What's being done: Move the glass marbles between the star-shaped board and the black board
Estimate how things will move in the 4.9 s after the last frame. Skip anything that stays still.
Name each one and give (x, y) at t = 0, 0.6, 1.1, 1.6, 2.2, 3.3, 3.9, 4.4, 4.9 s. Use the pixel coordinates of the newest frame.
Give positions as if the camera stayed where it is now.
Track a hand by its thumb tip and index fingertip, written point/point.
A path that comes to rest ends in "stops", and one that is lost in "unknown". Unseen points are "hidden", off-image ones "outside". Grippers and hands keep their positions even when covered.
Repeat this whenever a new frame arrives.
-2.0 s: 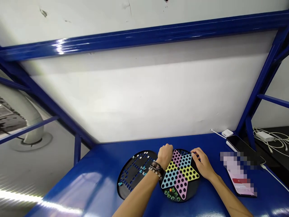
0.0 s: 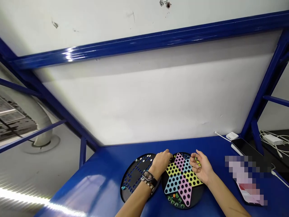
handful of yellow glass marbles: (198, 162) (196, 163) (195, 165) (194, 166) (193, 167) (152, 176) stops
left hand: (168, 160)/(172, 159) (171, 161)/(173, 165) (176, 153)/(179, 152) (176, 153)/(180, 152) (188, 163)/(192, 159) unknown
right hand: (194, 150)/(194, 156) (193, 150)/(192, 157) (191, 150)/(188, 159) unknown

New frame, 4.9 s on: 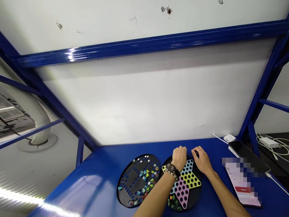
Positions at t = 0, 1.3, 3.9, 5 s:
star-shaped Chinese checkers board: (183, 181) (183, 181) (180, 181) (186, 162)
left hand: (185, 156)/(185, 153) (187, 158)/(187, 160) (166, 200)/(169, 204) (179, 178)/(176, 172)
right hand: (192, 150)/(192, 154) (199, 146)/(197, 150) (178, 173)/(182, 156) (187, 153)/(192, 147)

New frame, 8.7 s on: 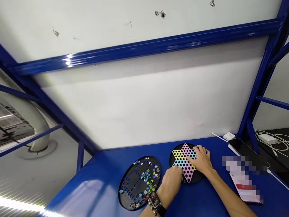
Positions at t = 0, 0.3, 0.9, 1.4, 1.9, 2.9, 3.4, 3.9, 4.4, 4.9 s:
left hand: (179, 177)/(181, 178) (178, 176)/(181, 177) (155, 169)/(156, 169) (177, 178)/(178, 173) (186, 181)/(184, 181) (174, 174)/(173, 175) (172, 173)/(174, 173) (171, 174)/(172, 170) (156, 172)/(157, 175) (163, 190)/(162, 177)
right hand: (189, 154)/(192, 149) (189, 154)/(192, 149) (188, 154)/(192, 150) (189, 154)/(192, 149) (189, 155)/(192, 149) (189, 155)/(192, 149) (189, 156)/(192, 149) (189, 156)/(193, 149) (189, 156)/(193, 150) (189, 168)/(190, 157)

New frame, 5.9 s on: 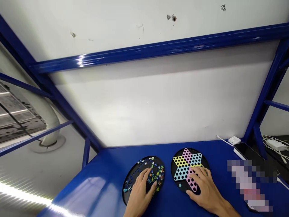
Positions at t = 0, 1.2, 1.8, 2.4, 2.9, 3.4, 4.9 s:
left hand: (154, 182)/(153, 169) (152, 159)/(152, 164) (144, 174)/(146, 172) (156, 174)/(157, 170) (156, 178)/(157, 173) (156, 165)/(156, 164) (186, 189)/(192, 184)
right hand: (189, 189)/(188, 179) (192, 180)/(190, 174) (194, 178)/(192, 173) (194, 177)/(192, 173) (194, 178)/(192, 174) (194, 177)/(192, 174) (195, 174)/(193, 170)

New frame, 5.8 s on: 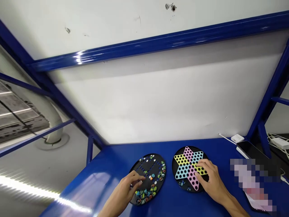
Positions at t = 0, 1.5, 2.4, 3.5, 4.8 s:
left hand: (141, 179)/(145, 180) (128, 174)/(130, 174) (150, 164)/(154, 160) (180, 178)/(186, 179) (148, 194)/(151, 190)
right hand: (196, 172)/(195, 168) (197, 172)/(197, 168) (197, 169)/(196, 170) (197, 170)/(196, 170) (194, 185)/(192, 171)

